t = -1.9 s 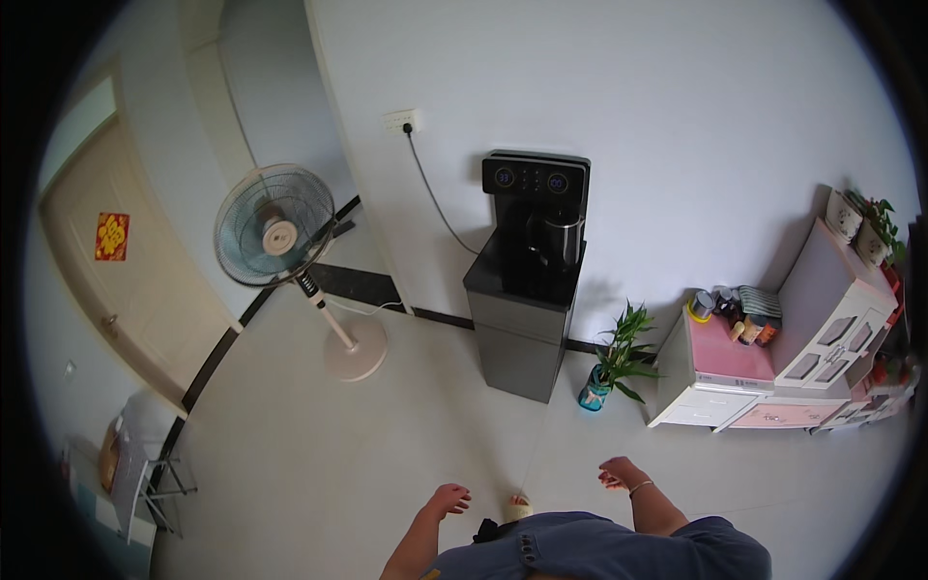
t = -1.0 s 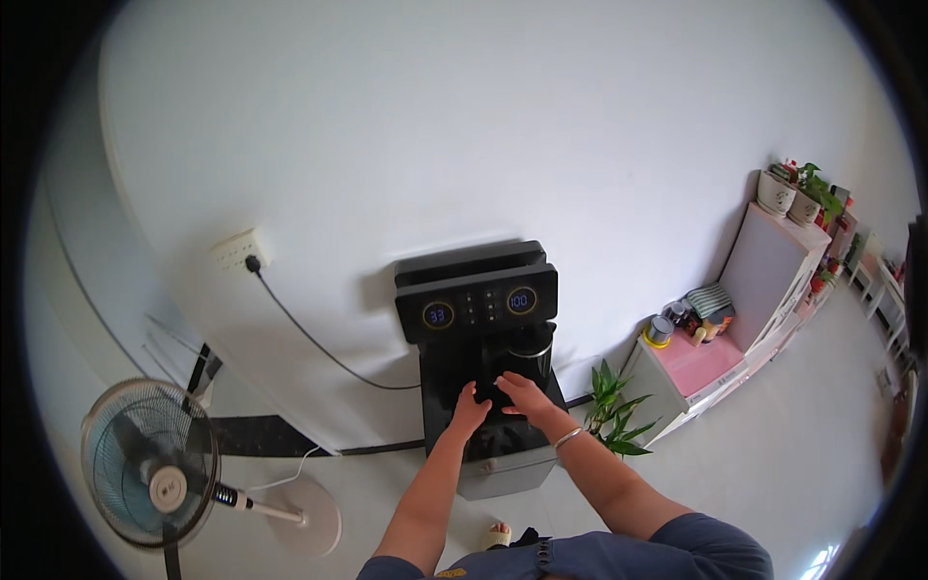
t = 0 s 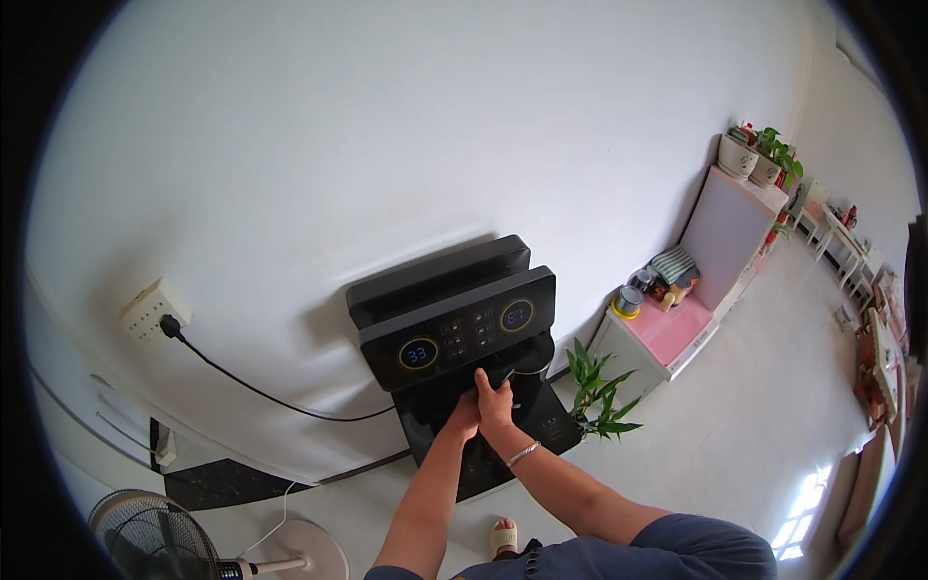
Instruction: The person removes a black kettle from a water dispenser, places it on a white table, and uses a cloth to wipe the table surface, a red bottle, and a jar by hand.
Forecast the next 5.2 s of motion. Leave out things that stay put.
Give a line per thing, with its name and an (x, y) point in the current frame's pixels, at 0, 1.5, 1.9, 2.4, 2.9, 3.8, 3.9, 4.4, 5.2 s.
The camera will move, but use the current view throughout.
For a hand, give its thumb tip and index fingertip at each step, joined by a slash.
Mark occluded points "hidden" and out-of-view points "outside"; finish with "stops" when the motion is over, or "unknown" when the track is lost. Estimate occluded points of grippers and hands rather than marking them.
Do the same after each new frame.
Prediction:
black electric kettle: (467, 387) (730, 433) (786, 468) (825, 488) (846, 482) (870, 410) (871, 405) (876, 374) (877, 350)
left hand: (492, 391)/(493, 384) (712, 482)/(717, 460) (769, 504)/(771, 493) (803, 501)/(808, 495) (835, 466)/(836, 467) (854, 380)/(852, 384) (856, 375)/(855, 379) (861, 343)/(860, 346) (863, 318)/(862, 322)
right hand: (477, 370)/(484, 372) (720, 461)/(724, 460) (779, 488)/(779, 489) (820, 492)/(819, 493) (844, 478)/(845, 479) (869, 403)/(870, 405) (870, 399)/(871, 400) (875, 367)/(875, 367) (876, 339)/(877, 341)

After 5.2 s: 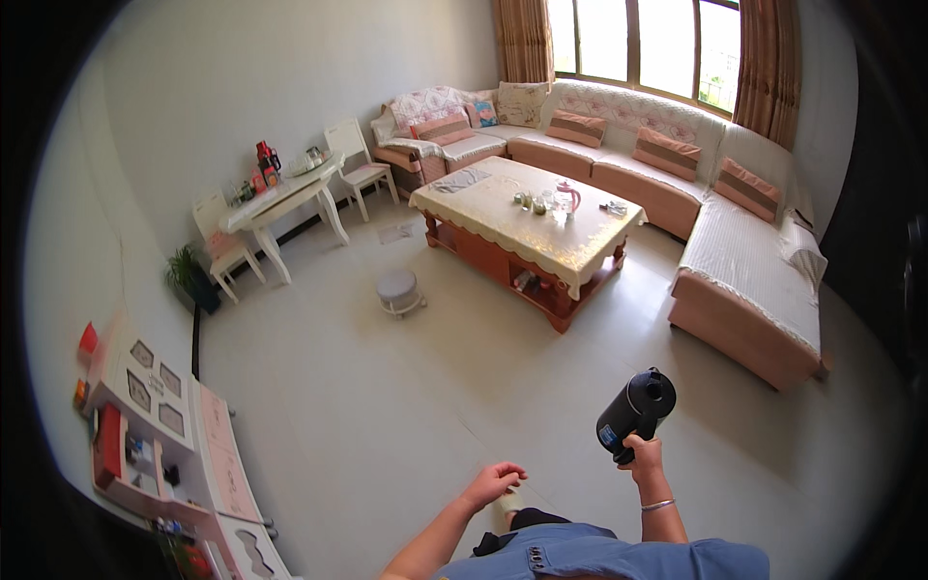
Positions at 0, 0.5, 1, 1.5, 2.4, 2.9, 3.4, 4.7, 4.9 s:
black electric kettle: (635, 412) (535, 280) (488, 221) (474, 182) (482, 163) (497, 166) (500, 178) stops
left hand: (518, 475)/(525, 472) (439, 368)/(445, 369) (438, 272)/(443, 275) (460, 218)/(465, 217) (475, 186)/(481, 187) (474, 194)/(476, 198) (465, 210)/(467, 214) (391, 275)/(394, 278) (385, 263)/(388, 266)
right hand: (626, 441)/(628, 436) (542, 318)/(544, 317) (496, 255)/(500, 254) (480, 213)/(482, 212) (484, 186)/(485, 187) (497, 188)/(499, 188) (502, 197)/(505, 198) (445, 218)/(445, 221) (439, 215)/(439, 217)

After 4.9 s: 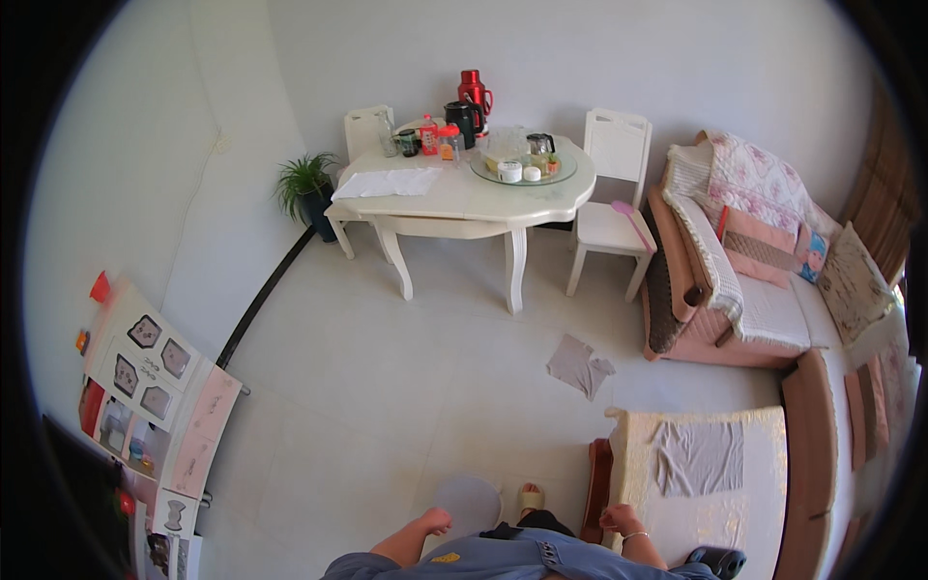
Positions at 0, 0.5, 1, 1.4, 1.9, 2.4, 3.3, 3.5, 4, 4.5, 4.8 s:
white cloth: (387, 183) (387, 183) (387, 183) (387, 183) (387, 183) (394, 189) (403, 198) (405, 190) (386, 134) (404, 182) (412, 191)
left hand: (450, 518)/(451, 524) (455, 471)/(458, 476) (411, 433)/(414, 438) (365, 382)/(367, 387) (373, 278)/(374, 279) (379, 214)/(380, 209) (408, 200)/(409, 198) (404, 191)/(407, 193) (368, 144)/(370, 137) (403, 188)/(408, 175) (406, 206)/(411, 197)
right hand: (605, 512)/(601, 515) (609, 459)/(601, 461) (528, 409)/(530, 415) (474, 357)/(476, 364) (451, 258)/(452, 264) (441, 240)/(441, 246) (409, 212)/(416, 217) (424, 201)/(434, 205) (416, 147)/(419, 145) (420, 188)/(434, 176) (415, 206)/(427, 197)

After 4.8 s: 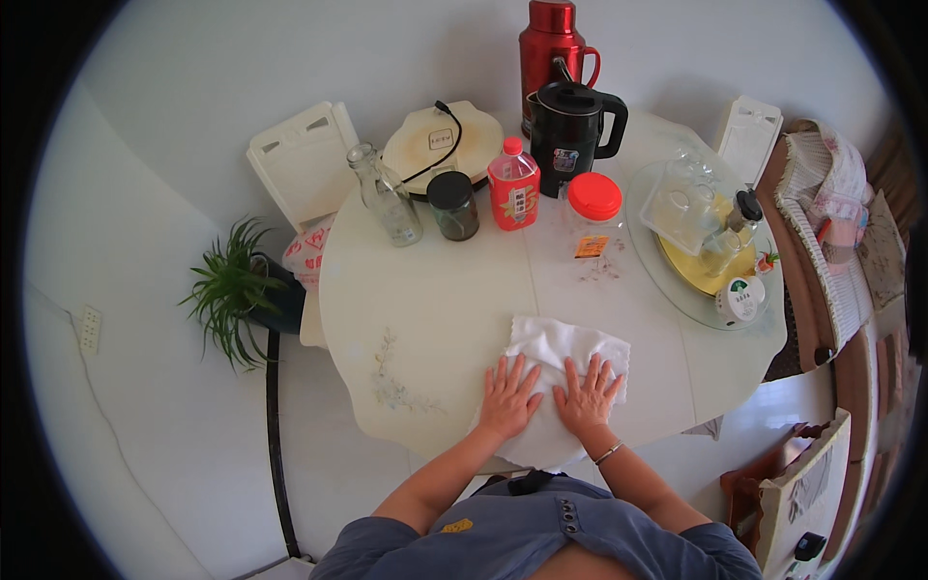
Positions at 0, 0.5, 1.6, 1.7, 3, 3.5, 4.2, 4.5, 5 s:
white cloth: (558, 380) (561, 365) (375, 310) (372, 302) (410, 376) (450, 366) (589, 328) (647, 355) (587, 425)
left hand: (540, 396)/(538, 369) (545, 357)/(539, 330) (369, 324)/(357, 306) (365, 315)/(353, 297) (412, 414)/(403, 385) (440, 384)/(439, 354) (569, 341)/(572, 309) (633, 364)/(642, 334) (568, 436)/(581, 408)
right hand: (558, 389)/(571, 359) (556, 358)/(562, 331) (370, 301)/(387, 272) (366, 290)/(384, 261) (415, 376)/(413, 356) (448, 356)/(451, 333) (593, 317)/(599, 297) (660, 350)/(672, 334) (588, 421)/(609, 402)

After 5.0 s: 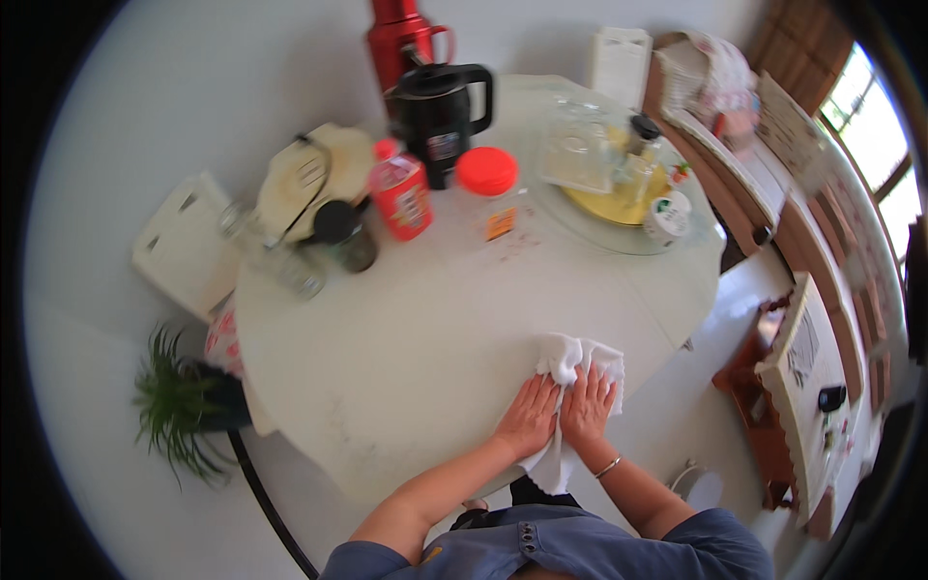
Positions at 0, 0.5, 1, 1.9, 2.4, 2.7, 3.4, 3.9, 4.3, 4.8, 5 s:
white cloth: (570, 399) (408, 443) (353, 419) (454, 453) (490, 455) (443, 477) (416, 470) (422, 461) (408, 471) (419, 455) (410, 467)
left hand: (555, 416)/(556, 385) (400, 468)/(381, 444) (344, 433)/(323, 413) (434, 479)/(434, 447) (466, 486)/(477, 458) (420, 502)/(428, 488) (397, 485)/(396, 477) (408, 474)/(405, 463) (400, 491)/(397, 479) (410, 451)/(403, 441) (399, 476)/(394, 465)
right hand: (568, 393)/(580, 367) (402, 453)/(398, 422) (339, 416)/(331, 391) (452, 465)/(465, 444) (492, 463)/(498, 447) (443, 499)/(444, 486) (413, 485)/(429, 476) (422, 465)/(442, 444) (423, 493)/(433, 475) (431, 445)/(448, 424) (429, 471)/(439, 453)

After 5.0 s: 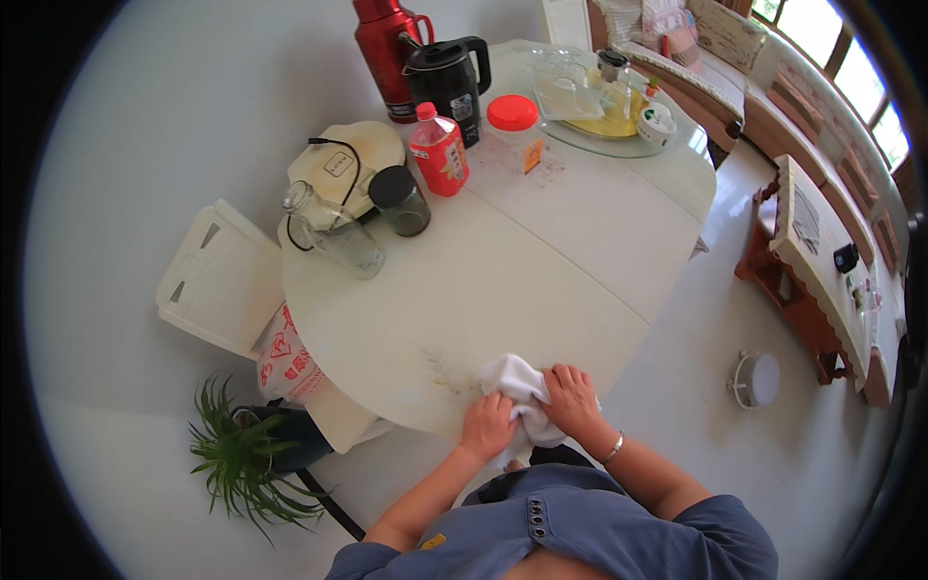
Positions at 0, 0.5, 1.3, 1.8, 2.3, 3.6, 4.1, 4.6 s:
white cloth: (523, 402) (541, 328) (441, 371) (341, 313) (323, 284) (488, 298) (523, 379) (560, 311)
left hand: (514, 417)/(506, 406) (529, 351)/(520, 325) (441, 399)/(423, 378) (338, 327)/(327, 308) (314, 290)/(304, 275) (479, 307)/(473, 282) (511, 398)/(512, 369) (550, 326)/(547, 298)
right hand: (542, 398)/(547, 373) (541, 354)/(546, 316) (440, 376)/(428, 350) (337, 309)/(333, 287) (313, 273)/(310, 254) (488, 289)/(491, 266) (523, 387)/(527, 361) (560, 310)/(563, 286)

